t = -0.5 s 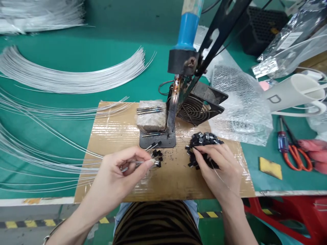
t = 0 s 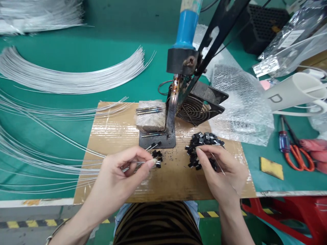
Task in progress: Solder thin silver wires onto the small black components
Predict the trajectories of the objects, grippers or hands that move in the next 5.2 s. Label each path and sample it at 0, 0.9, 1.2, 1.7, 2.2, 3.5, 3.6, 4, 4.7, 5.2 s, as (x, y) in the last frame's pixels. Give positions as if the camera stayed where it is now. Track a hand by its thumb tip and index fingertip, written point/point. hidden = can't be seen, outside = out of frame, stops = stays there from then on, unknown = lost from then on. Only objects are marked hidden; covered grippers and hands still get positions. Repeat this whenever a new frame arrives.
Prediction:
pair of thin silver wires: (72, 142) (77, 141) (80, 141) (82, 141) (82, 139) (87, 128) (87, 128) (86, 128) (83, 126) (82, 126)
small black component: (197, 148) (167, 157) (166, 160) (166, 159) (168, 153) (170, 137) stops
piece of solder wire: (223, 171) (197, 173) (195, 173) (196, 173) (198, 172) (195, 166) stops
left hand: (153, 161)/(151, 167) (156, 161)/(155, 164) (160, 161)/(159, 167) (160, 160)/(159, 165) (161, 153)/(159, 157) (161, 139)/(162, 142) stops
right hand: (199, 150)/(198, 150) (169, 156)/(168, 157) (166, 157)/(166, 159) (168, 156)/(166, 159) (193, 158)/(187, 149) (179, 151)/(185, 159) unknown

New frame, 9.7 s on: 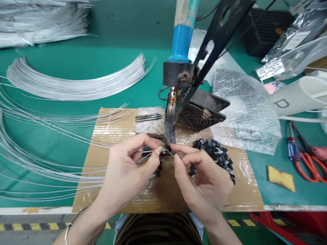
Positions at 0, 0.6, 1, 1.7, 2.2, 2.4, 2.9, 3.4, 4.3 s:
pair of thin silver wires: (74, 137) (74, 137) (74, 137) (73, 137) (73, 138) (70, 140) (60, 172) (82, 174) hidden
pair of thin silver wires: hidden hidden hidden hidden hidden hidden hidden (40, 123) (43, 139)
small black component: (169, 148) (168, 149) (168, 149) (168, 150) (168, 150) (162, 150) (159, 151) (158, 151) hidden
piece of solder wire: (193, 182) (192, 183) (191, 184) (191, 185) (192, 186) (206, 182) (245, 190) (238, 184) (234, 172)
left hand: (161, 150)/(161, 153) (160, 151)/(161, 154) (161, 152)/(161, 155) (161, 151)/(162, 155) (159, 151)/(161, 155) (151, 156)/(155, 160) (139, 165)/(145, 162) (115, 118)/(115, 120) (121, 170)/(121, 178)
right hand: (176, 161)/(178, 169) (175, 163)/(177, 170) (174, 163)/(176, 169) (174, 162)/(175, 168) (174, 163)/(176, 168) (189, 159)/(193, 165) (223, 155)/(225, 164) (220, 154)/(222, 160) (245, 162)/(229, 162)

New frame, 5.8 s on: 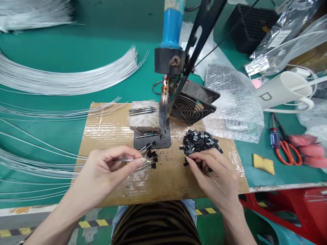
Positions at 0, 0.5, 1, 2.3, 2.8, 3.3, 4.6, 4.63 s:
pair of thin silver wires: (60, 152) (60, 150) (61, 149) (71, 149) (74, 150) (73, 151) (76, 144) (76, 144)
small black component: (186, 163) (186, 164) (186, 156) (165, 157) (162, 158) (162, 158) (162, 144) (162, 144)
piece of solder wire: (215, 182) (212, 190) (211, 180) (193, 172) (191, 172) (191, 172) (184, 171) (184, 171)
left hand: (144, 160)/(141, 164) (145, 159)/(143, 163) (146, 157)/(144, 163) (153, 160)/(151, 165) (158, 159)/(156, 165) (158, 158)/(156, 166) (156, 145)/(155, 151) (156, 145)/(155, 150)
right hand: (192, 157)/(191, 159) (188, 165)/(187, 165) (190, 158)/(188, 156) (166, 153)/(166, 156) (163, 156)/(162, 158) (163, 155)/(163, 158) (168, 156)/(173, 161) (168, 156)/(173, 161)

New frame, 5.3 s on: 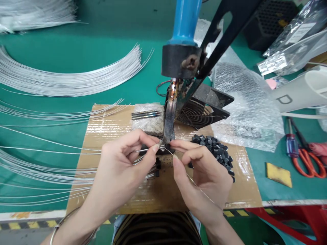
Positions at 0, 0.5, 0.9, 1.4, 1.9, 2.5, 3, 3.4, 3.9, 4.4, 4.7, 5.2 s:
pair of thin silver wires: (72, 149) (70, 149) (68, 148) (66, 148) (65, 148) (65, 148) (63, 148) stops
piece of solder wire: (193, 182) (193, 182) (193, 182) (192, 182) (191, 182) (191, 183) (190, 185) (190, 185) stops
right hand: (175, 159)/(181, 170) (174, 160)/(181, 169) (175, 160)/(180, 169) (174, 161)/(179, 169) (174, 161)/(178, 168) (173, 162)/(177, 167) (172, 162)/(175, 167) (172, 162)/(175, 167) (172, 160)/(173, 167) (173, 159)/(173, 165) stops

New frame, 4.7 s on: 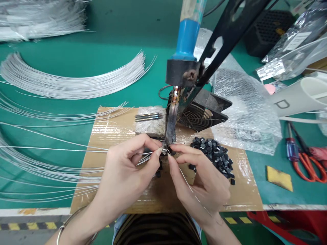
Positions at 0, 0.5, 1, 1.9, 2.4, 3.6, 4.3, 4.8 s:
pair of thin silver wires: (73, 147) (73, 147) (72, 147) (57, 152) (58, 179) hidden hidden hidden
pair of thin silver wires: hidden hidden hidden hidden (34, 127) (21, 167) (72, 155) (73, 154)
small black component: (169, 149) (168, 150) (168, 150) (159, 150) (158, 151) hidden hidden hidden
piece of solder wire: (189, 185) (189, 186) (189, 186) (244, 169) (240, 168) (239, 170) (210, 183) (210, 187)
left hand: (161, 152)/(162, 156) (161, 152)/(162, 157) (160, 152)/(162, 157) (143, 162)/(148, 162) (113, 130)/(115, 126) (119, 158)/(124, 155) (153, 173)/(151, 181) (156, 172)/(155, 177)
right hand: (175, 159)/(174, 165) (175, 159)/(173, 164) (174, 158)/(173, 163) (266, 169)/(229, 152) (257, 166)/(228, 154) (252, 166)/(223, 159) (190, 154)/(191, 154) (192, 157)/(190, 155)

